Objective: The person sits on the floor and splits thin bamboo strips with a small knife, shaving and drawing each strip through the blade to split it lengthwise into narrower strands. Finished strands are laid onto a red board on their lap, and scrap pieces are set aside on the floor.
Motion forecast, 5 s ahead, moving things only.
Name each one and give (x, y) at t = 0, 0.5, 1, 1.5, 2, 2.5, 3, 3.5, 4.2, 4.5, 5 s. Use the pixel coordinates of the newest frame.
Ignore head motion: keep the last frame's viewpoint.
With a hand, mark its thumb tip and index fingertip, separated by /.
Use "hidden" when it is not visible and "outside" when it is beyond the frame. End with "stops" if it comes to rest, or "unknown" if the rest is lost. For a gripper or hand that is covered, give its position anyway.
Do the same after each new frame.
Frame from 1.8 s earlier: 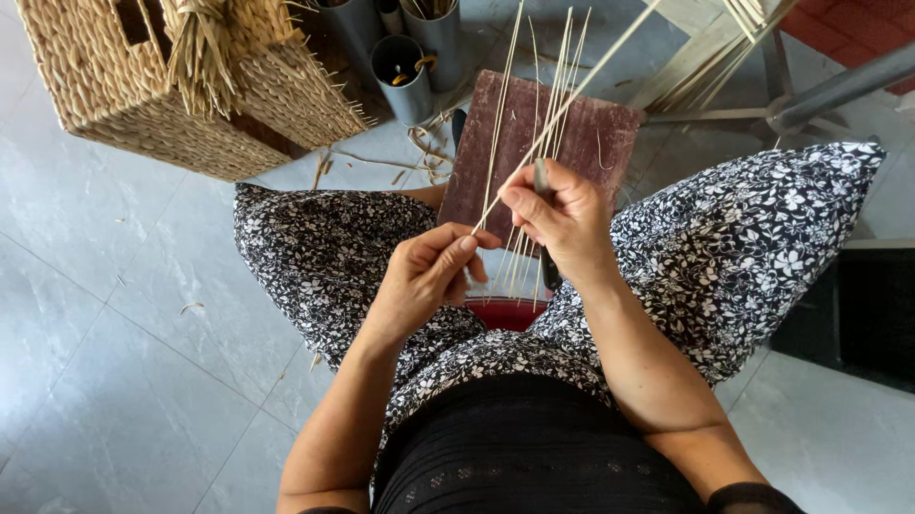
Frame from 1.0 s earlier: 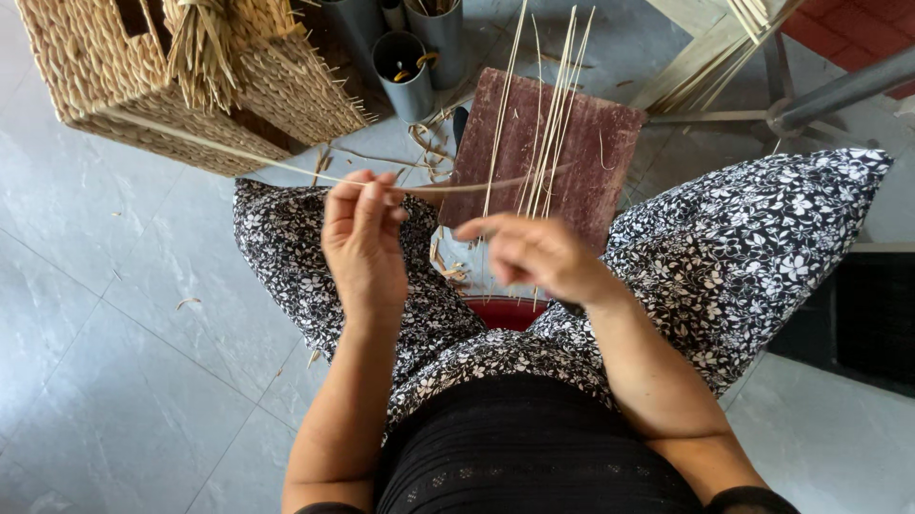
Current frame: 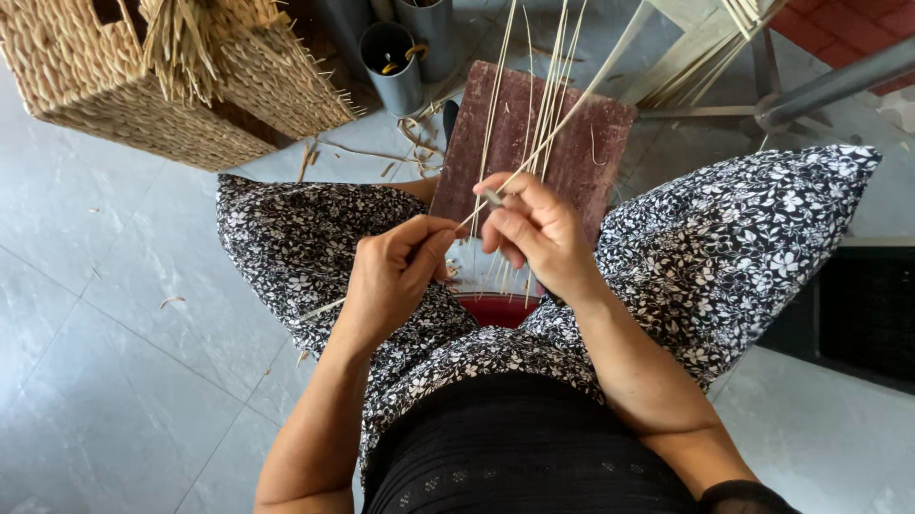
small black-handled knife: (523, 243) (575, 209) (656, 176) (500, 240) (581, 208) (594, 213) (502, 258) (543, 232) (501, 238) (537, 220) (612, 194)
thin bamboo strip: (493, 196) (492, 205) (453, 162) (499, 163) (474, 214) (322, 196) (458, 186) (513, 161) (489, 183) (492, 183) (473, 193)
left hand: (449, 234)/(457, 231) (417, 266)/(428, 269) (374, 252)/(392, 259) (446, 229)/(450, 231) (414, 264)/(414, 266) (325, 201)/(332, 197) (408, 188)/(414, 180) (412, 209)/(409, 192) (427, 245)/(436, 244) (409, 261)/(417, 258) (348, 274)/(360, 273)
right hand: (500, 206)/(482, 193) (558, 157)/(546, 148) (683, 106)/(677, 88) (476, 219)/(458, 201) (565, 153)/(551, 141) (595, 151)/(581, 126) (480, 218)/(461, 183) (529, 182)/(513, 155) (477, 210)/(458, 200) (516, 175)/(499, 165) (620, 126)/(611, 109)

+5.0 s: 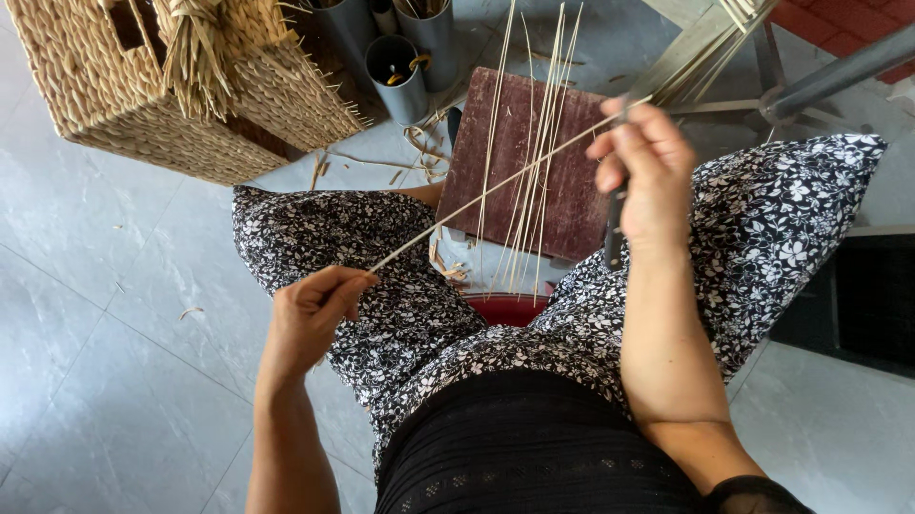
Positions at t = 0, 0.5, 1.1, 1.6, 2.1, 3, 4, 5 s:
small black-handled knife: (618, 193) (650, 179) (630, 198) (623, 200) (620, 197) (623, 198) (564, 235) (556, 220)
thin bamboo strip: (479, 197) (427, 160) (495, 125) (491, 111) stops
thin bamboo strip: hidden hidden hidden hidden hidden (534, 158) (525, 163) (569, 110)
left hand: (360, 280)/(371, 279) (429, 193)/(433, 184) (483, 183)/(473, 174) (532, 189)/(517, 191) (525, 185)/(518, 191) (529, 188)/(522, 187) (508, 199)/(518, 189) (499, 212)/(502, 203)
right hand: (623, 126)/(614, 109) (676, 116)/(671, 98) (654, 138)/(644, 121) (642, 144)/(633, 125) (642, 140)/(632, 122) (646, 140)/(636, 123) (541, 186)/(529, 170) (536, 182)/(522, 170)

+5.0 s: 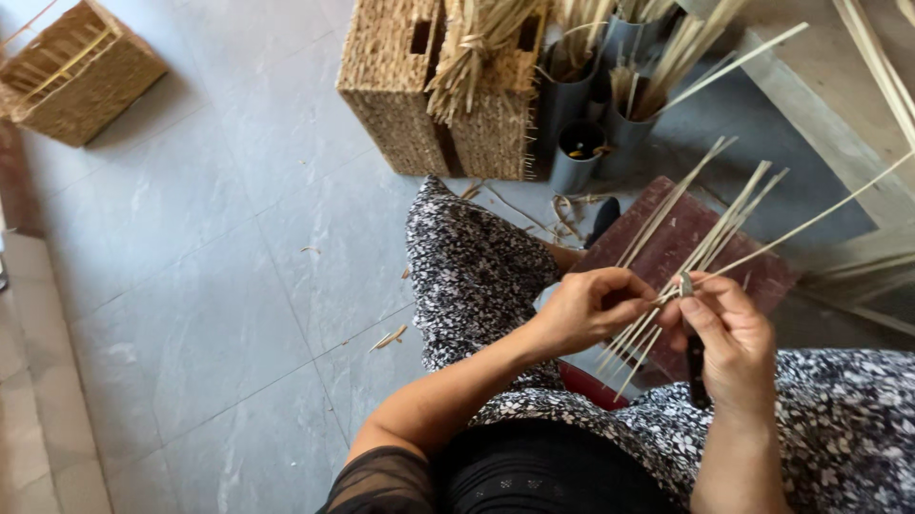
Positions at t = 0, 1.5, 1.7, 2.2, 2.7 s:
small black-handled knife: (693, 340) (645, 355) (651, 355) (758, 351) (647, 352)
thin bamboo strip: (758, 253) (703, 244) (696, 242) (587, 215) (615, 259)
left hand: (643, 306)/(646, 300) (608, 293)/(610, 296) (609, 291)/(613, 294) (583, 242)/(585, 240) (609, 259)/(607, 256)
right hand: (690, 298)/(681, 282) (632, 324)/(623, 285) (641, 323)/(628, 313) (796, 308)/(806, 274) (653, 312)/(646, 272)

